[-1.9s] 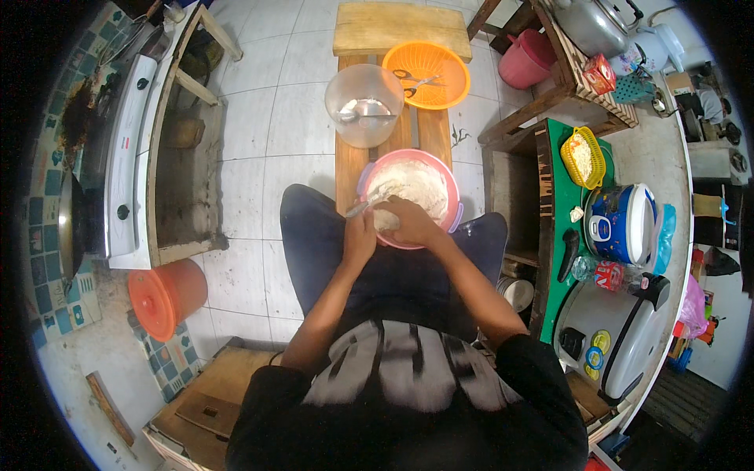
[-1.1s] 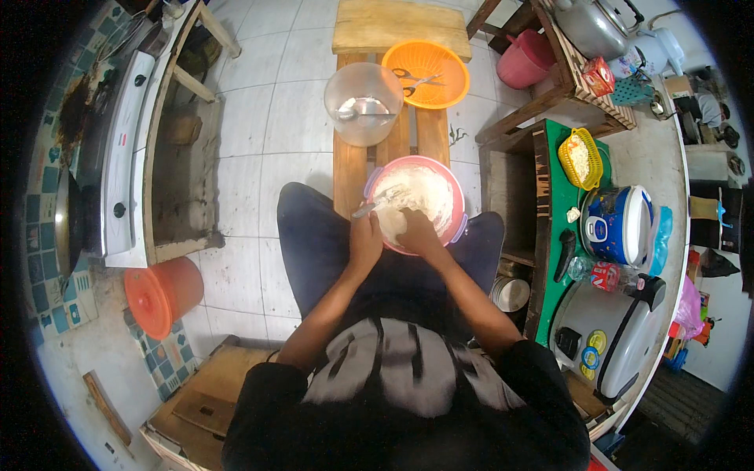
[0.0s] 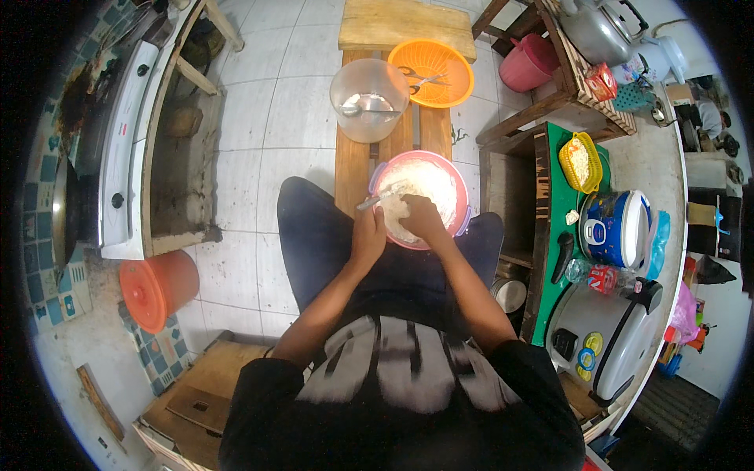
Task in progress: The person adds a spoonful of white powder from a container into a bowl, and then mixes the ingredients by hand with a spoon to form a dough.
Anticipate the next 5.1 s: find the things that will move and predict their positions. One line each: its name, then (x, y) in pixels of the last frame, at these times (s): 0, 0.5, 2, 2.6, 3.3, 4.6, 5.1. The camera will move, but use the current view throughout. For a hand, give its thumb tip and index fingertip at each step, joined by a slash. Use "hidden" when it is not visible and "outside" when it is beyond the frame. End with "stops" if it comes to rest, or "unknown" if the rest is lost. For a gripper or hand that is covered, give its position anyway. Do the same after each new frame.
metal fork: (377, 198) (377, 203) (382, 204) (379, 209) (373, 210) (382, 224) (367, 222)
left hand: (379, 208)/(376, 197) (379, 205)/(379, 199) (380, 204)/(376, 197) (375, 212)/(376, 208) (353, 209)/(355, 206) (368, 234)/(375, 232) (352, 235)/(356, 238)
right hand: (404, 218)/(402, 197) (399, 223)/(397, 193) (412, 225)/(412, 204) (411, 211)/(410, 190) (405, 209)/(405, 183) (418, 212)/(419, 193) (431, 209)/(441, 190)

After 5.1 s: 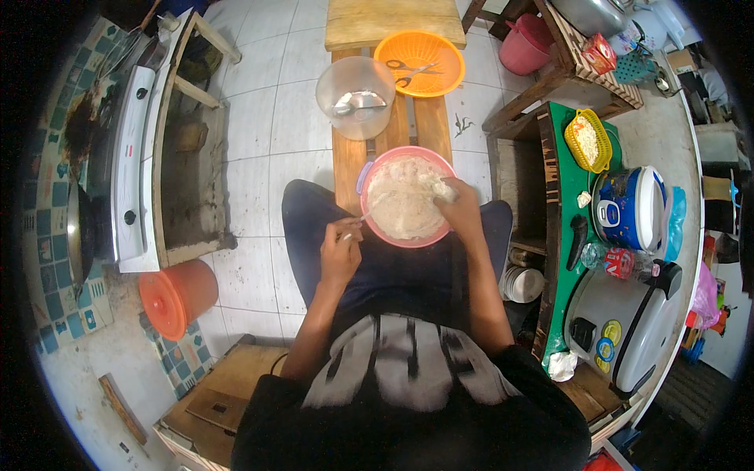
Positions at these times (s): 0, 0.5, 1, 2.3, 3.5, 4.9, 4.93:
metal fork: (366, 218) (372, 215) (360, 210) (373, 194) (383, 188) (359, 176) (359, 175)
left hand: (353, 232)/(356, 235) (353, 223)/(358, 224) (336, 216)/(339, 221) (363, 198)/(357, 194) (370, 196)/(367, 191) (345, 193)/(345, 200) (345, 193)/(345, 200)
right hand: (432, 200)/(441, 180) (405, 210)/(393, 187) (416, 203)/(410, 198) (412, 215)/(407, 198) (408, 214)/(401, 197) (409, 219)/(406, 184) (409, 219)/(406, 186)

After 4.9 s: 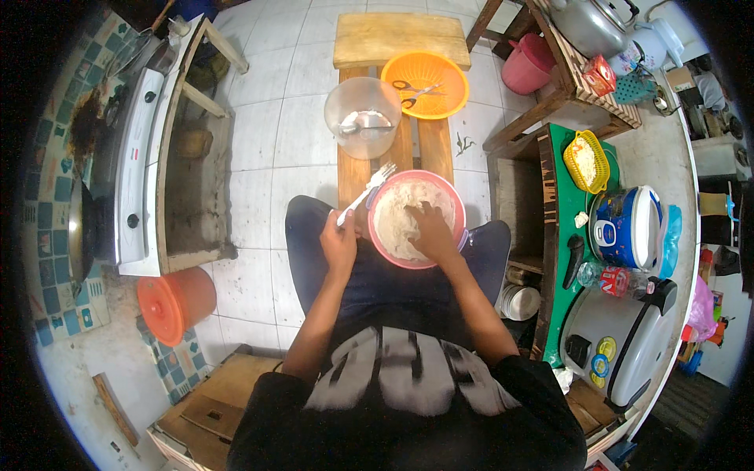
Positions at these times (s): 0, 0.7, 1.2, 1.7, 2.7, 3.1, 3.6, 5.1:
metal fork: (364, 194) (392, 236) (399, 237) (397, 229) (394, 245) (377, 221) (385, 221) (354, 202)
left hand: (350, 212)/(350, 218) (376, 255)/(379, 249) (394, 259)/(394, 247) (386, 253)/(386, 263) (377, 268)/(375, 284) (367, 244)/(366, 259) (373, 241)/(375, 253) (334, 223)/(336, 225)
right hand: (411, 238)/(409, 206) (409, 231)/(423, 206) (406, 229)/(418, 212) (403, 229)/(412, 213) (422, 209)/(426, 199) (413, 227)/(423, 202) (411, 238)/(408, 217) (416, 240)/(408, 212)

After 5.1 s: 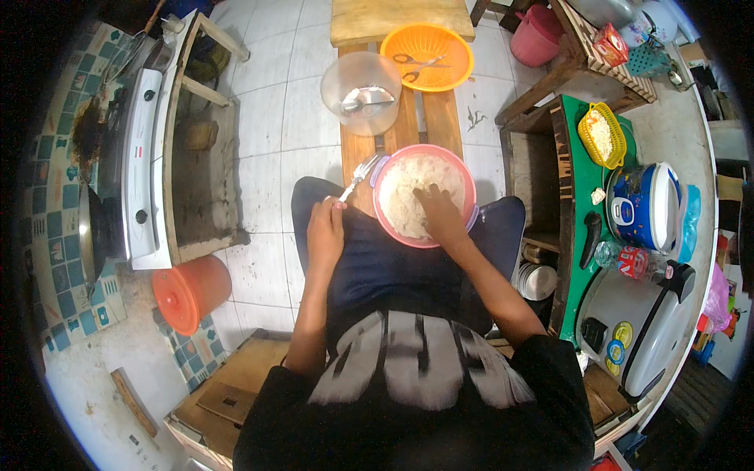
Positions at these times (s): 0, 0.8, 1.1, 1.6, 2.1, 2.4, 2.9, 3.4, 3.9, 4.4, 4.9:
metal fork: (357, 180) (389, 205) (390, 212) (341, 190) (369, 183) (360, 187) stops
left hand: (336, 203)/(340, 205) (365, 219)/(366, 219) (369, 220)/(369, 221) (325, 212)/(333, 215) (360, 200)/(352, 185) (385, 214)/(380, 186) (390, 213)/(377, 172) (388, 210)/(383, 171) (387, 203)/(380, 166) (376, 195)/(370, 169) (381, 194)/(381, 176)
right hand: (425, 217)/(416, 189) (421, 211)/(416, 185) (415, 212)/(405, 197) (436, 212)/(424, 189) (437, 204)/(438, 179) (424, 209)/(418, 178) (431, 188)/(443, 161) (405, 188)/(408, 161) (426, 216)/(409, 216) (438, 193)/(419, 172) (429, 217)/(428, 200)

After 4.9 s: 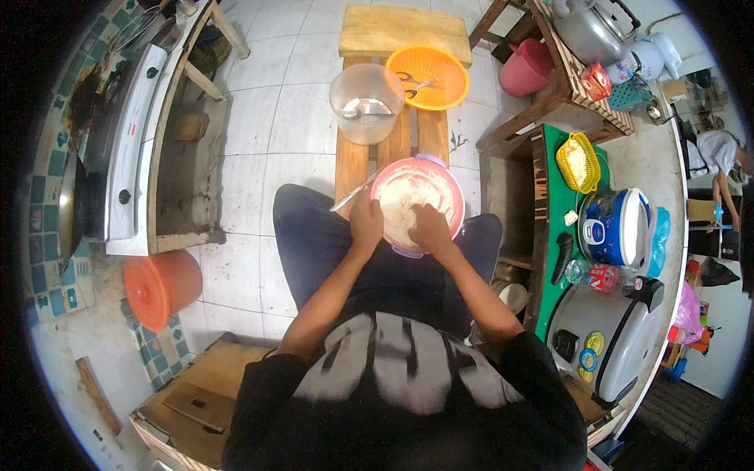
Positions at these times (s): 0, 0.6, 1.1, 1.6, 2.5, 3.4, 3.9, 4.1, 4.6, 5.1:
pink bowl with purple handles: (417, 205) (424, 202) (421, 208) (421, 203) (427, 206) (424, 202) (430, 215) (431, 213) (434, 207) (424, 203)
lump of pale dough: (405, 213) (412, 209) (402, 212) (410, 211) (409, 210) (414, 207) (417, 216) (415, 210) (416, 200) (414, 207)
left hand: (372, 200)/(373, 182) (382, 201)/(384, 190) (378, 205)/(382, 191) (378, 206)/(381, 192) (387, 208)/(389, 195) (383, 202)/(381, 184) (390, 204)/(391, 192) (388, 203)/(390, 191) (389, 205)/(392, 187) (381, 204)/(383, 187)
right hand: (413, 227)/(413, 211) (421, 210)/(418, 189) (403, 228)/(392, 212) (420, 221)/(418, 198) (401, 220)/(401, 191) (422, 208)/(415, 180) (412, 234)/(419, 210) (401, 227)/(413, 213) (417, 188)/(406, 184) (422, 204)/(427, 183)

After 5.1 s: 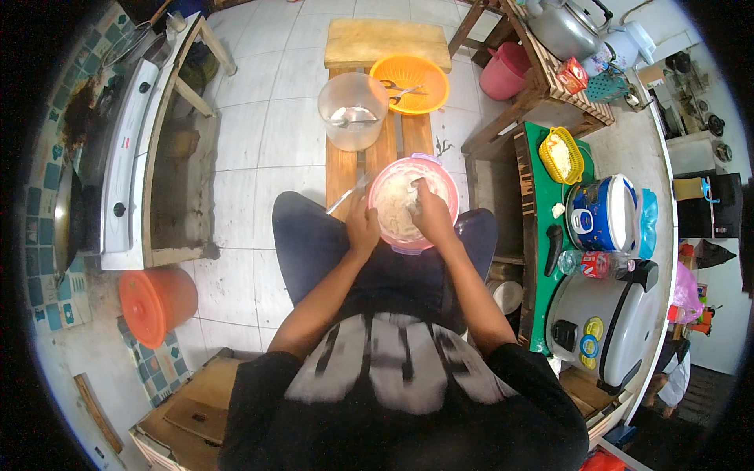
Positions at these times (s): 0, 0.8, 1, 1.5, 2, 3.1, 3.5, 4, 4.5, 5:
lump of pale dough: (404, 210) (405, 215) (404, 213) (411, 219) (417, 222) (404, 216) (411, 216) (414, 216) (415, 218) (412, 222)
right hand: (412, 206)/(415, 185) (414, 221)/(414, 201) (415, 229)/(414, 201) (421, 226)/(407, 209) (433, 225)/(432, 214) (400, 236)/(393, 215) (420, 220)/(420, 194) (441, 223)/(428, 204) (422, 224)/(425, 206) (416, 240)/(406, 220)

